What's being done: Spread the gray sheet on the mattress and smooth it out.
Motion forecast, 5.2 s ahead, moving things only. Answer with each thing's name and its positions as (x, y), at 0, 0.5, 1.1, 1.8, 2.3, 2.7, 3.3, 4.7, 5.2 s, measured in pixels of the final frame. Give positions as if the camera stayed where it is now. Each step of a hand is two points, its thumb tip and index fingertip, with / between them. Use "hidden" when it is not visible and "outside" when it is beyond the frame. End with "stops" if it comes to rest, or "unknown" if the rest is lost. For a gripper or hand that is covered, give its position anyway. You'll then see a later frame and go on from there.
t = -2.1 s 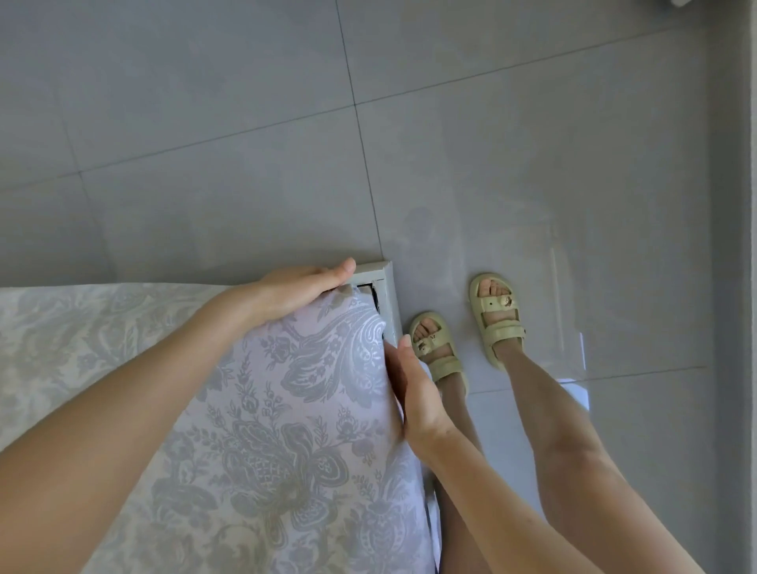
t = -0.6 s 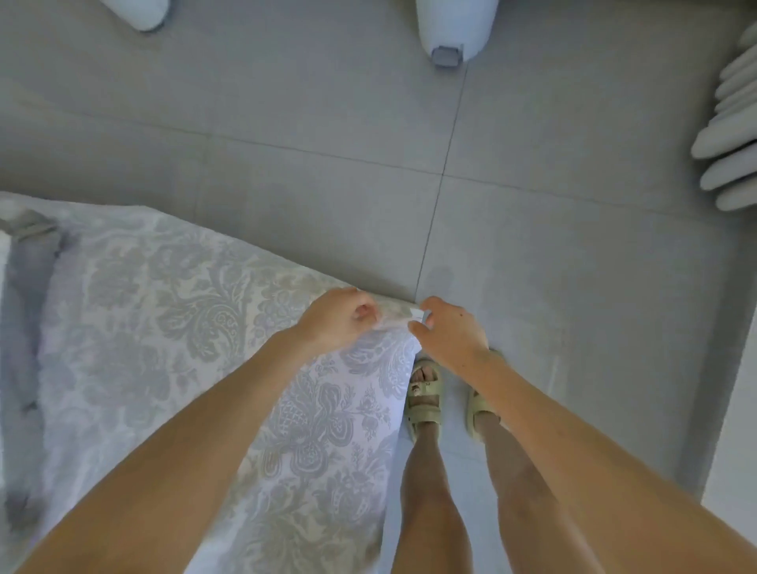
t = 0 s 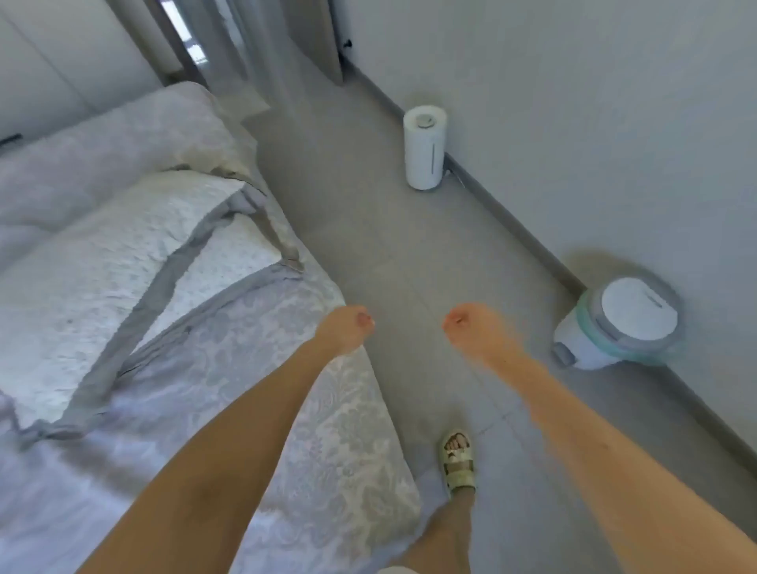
gray floral bed sheet: (177, 396) (177, 396) (177, 396) (177, 396) (177, 396) (123, 100) (141, 93) (148, 69) (150, 92)
left hand: (370, 318)/(365, 325) (304, 181)/(309, 192) (228, 50)/(235, 50) outside/(166, 8) (158, 51)/(163, 59) (176, 90)/(177, 97) (188, 91)/(190, 106) (171, 53)/(175, 83) (151, 84)/(149, 103)
right hand: (443, 316)/(448, 332) (362, 144)/(377, 158) (284, 12)/(295, 14) (216, 2)/outside (197, 47)/(203, 49) (203, 96)/(208, 100) (207, 98)/(208, 90) (188, 80)/(172, 83) unknown

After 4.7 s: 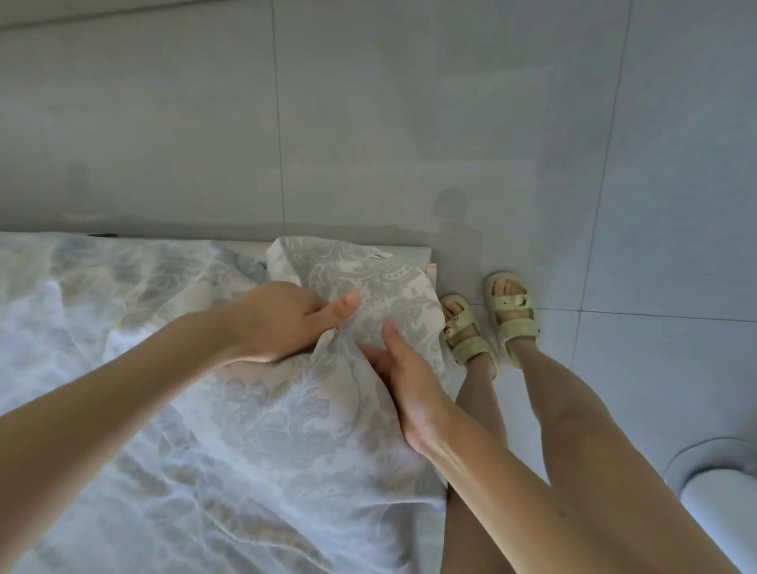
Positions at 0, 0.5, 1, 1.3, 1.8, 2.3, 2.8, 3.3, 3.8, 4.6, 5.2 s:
gray floral bed sheet: (237, 438) (235, 488) (254, 461) (304, 432) (279, 444) (287, 436) (288, 418) (234, 404) (253, 394) (266, 409) (102, 476)
left hand: (363, 290)/(335, 340) (246, 347)/(233, 380) (363, 266)/(340, 304) (391, 238)/(373, 271) (360, 242)/(348, 295) (361, 244)/(349, 284) (342, 256)/(314, 289) (261, 224)/(266, 262) (275, 232)/(263, 250) (327, 250)/(301, 250) (74, 294)/(108, 295)

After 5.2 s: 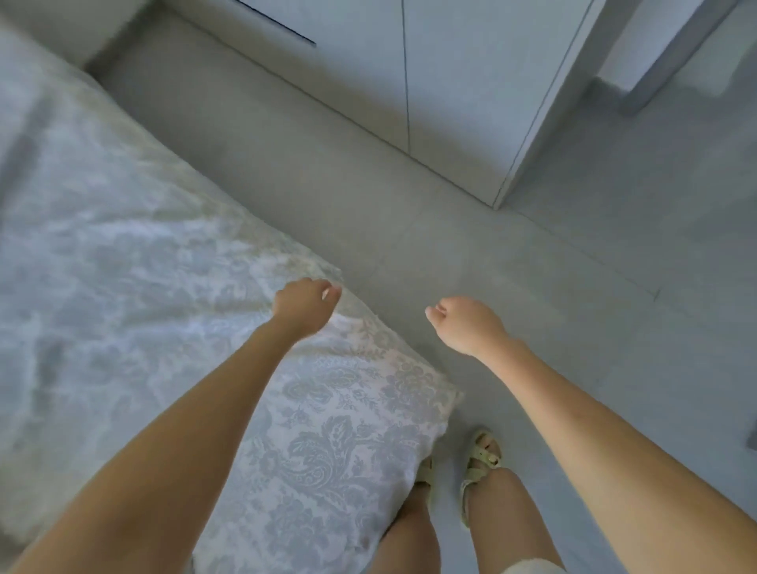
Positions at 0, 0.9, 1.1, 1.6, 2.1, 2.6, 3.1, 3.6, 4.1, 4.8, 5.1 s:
gray floral bed sheet: (154, 320) (154, 320) (154, 320) (154, 320) (154, 320) (154, 320) outside outside outside outside outside
left hand: (336, 285)/(328, 289) outside/(6, 39) outside outside outside outside outside outside outside outside outside
right hand: (433, 303)/(448, 325) outside outside outside outside outside outside outside outside outside outside

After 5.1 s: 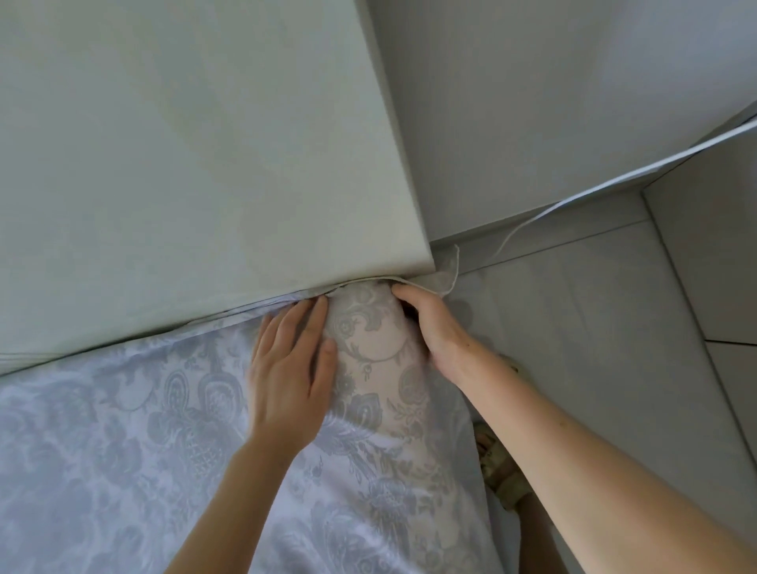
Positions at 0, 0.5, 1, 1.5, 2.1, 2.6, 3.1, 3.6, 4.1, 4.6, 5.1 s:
gray floral bed sheet: (213, 438) (201, 507) (186, 547) (197, 528) outside (270, 559) (291, 507) (262, 520) (278, 507) outside outside
left hand: (324, 334)/(321, 299) (234, 315)/(289, 313) (279, 271)/(296, 342) (208, 264)/(260, 306) (326, 286)/(323, 348) (373, 280)/(349, 341) (390, 266)/(363, 281) (289, 367)/(273, 339) (301, 347)/(292, 316) outside outside
right hand: (388, 289)/(371, 296) (322, 319)/(291, 335) (325, 300)/(304, 299) (319, 328)/(263, 373) (478, 491)/(446, 449) (419, 381)/(368, 420) (422, 277)/(374, 280) (404, 284)/(368, 316) (484, 381)/(455, 401) (462, 545)/(482, 489) outside

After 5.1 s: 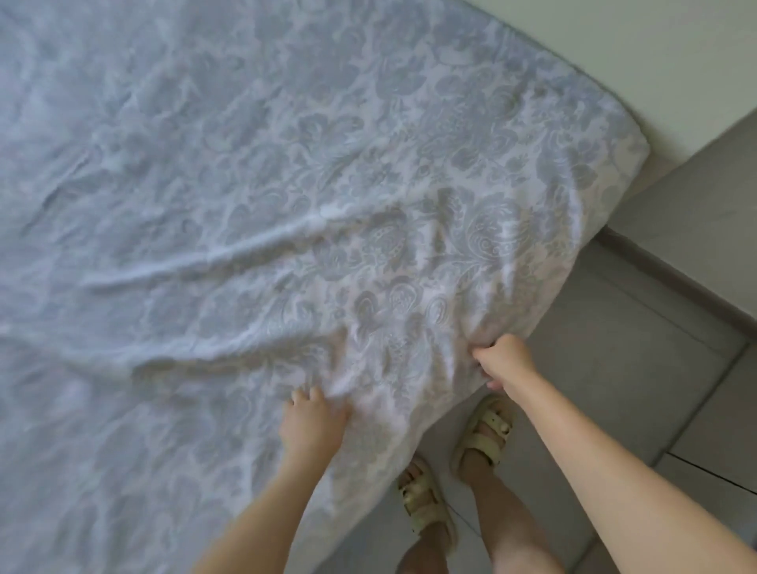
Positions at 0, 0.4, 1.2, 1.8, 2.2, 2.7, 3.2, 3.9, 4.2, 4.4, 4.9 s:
gray floral bed sheet: (272, 237) (238, 338) (198, 412) (184, 442) (152, 471) (143, 482) outside outside outside outside outside
left hand: (344, 398)/(312, 388) (257, 509)/(274, 553) (286, 555)/(285, 569) outside/(297, 572) outside outside outside outside outside outside outside
right hand: (469, 348)/(476, 359) (474, 378)/(469, 380) (406, 419)/(410, 424) (412, 417)/(414, 434) (442, 447)/(447, 457) (419, 458)/(424, 457) outside outside outside outside outside

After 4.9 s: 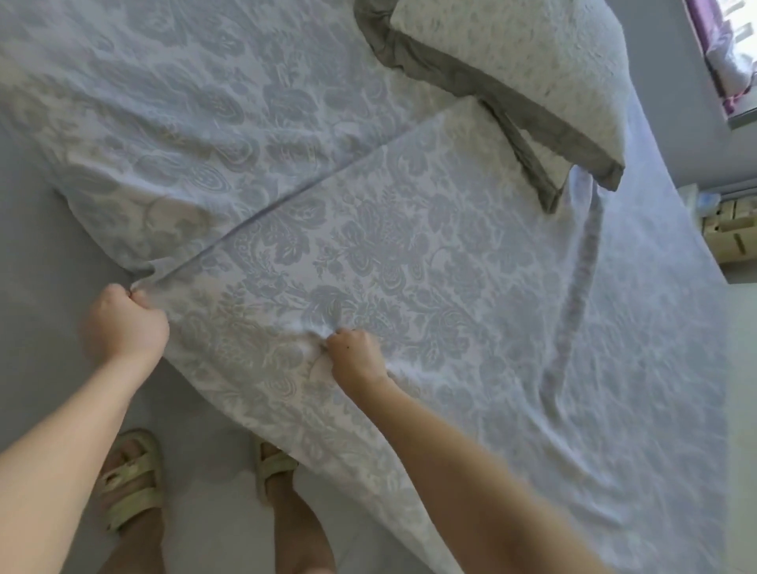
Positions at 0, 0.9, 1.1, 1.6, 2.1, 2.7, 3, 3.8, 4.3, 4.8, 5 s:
gray floral bed sheet: (390, 260) (535, 372) (571, 426) (598, 472) (655, 548) outside outside outside outside outside outside
left hand: (133, 294)/(124, 305) (489, 436)/(503, 406) (438, 483)/(459, 443) (567, 512)/(581, 499) outside outside outside outside outside outside outside
right hand: (350, 347)/(333, 351) (512, 461)/(537, 440) outside (563, 564)/(577, 550) outside outside outside outside outside outside outside

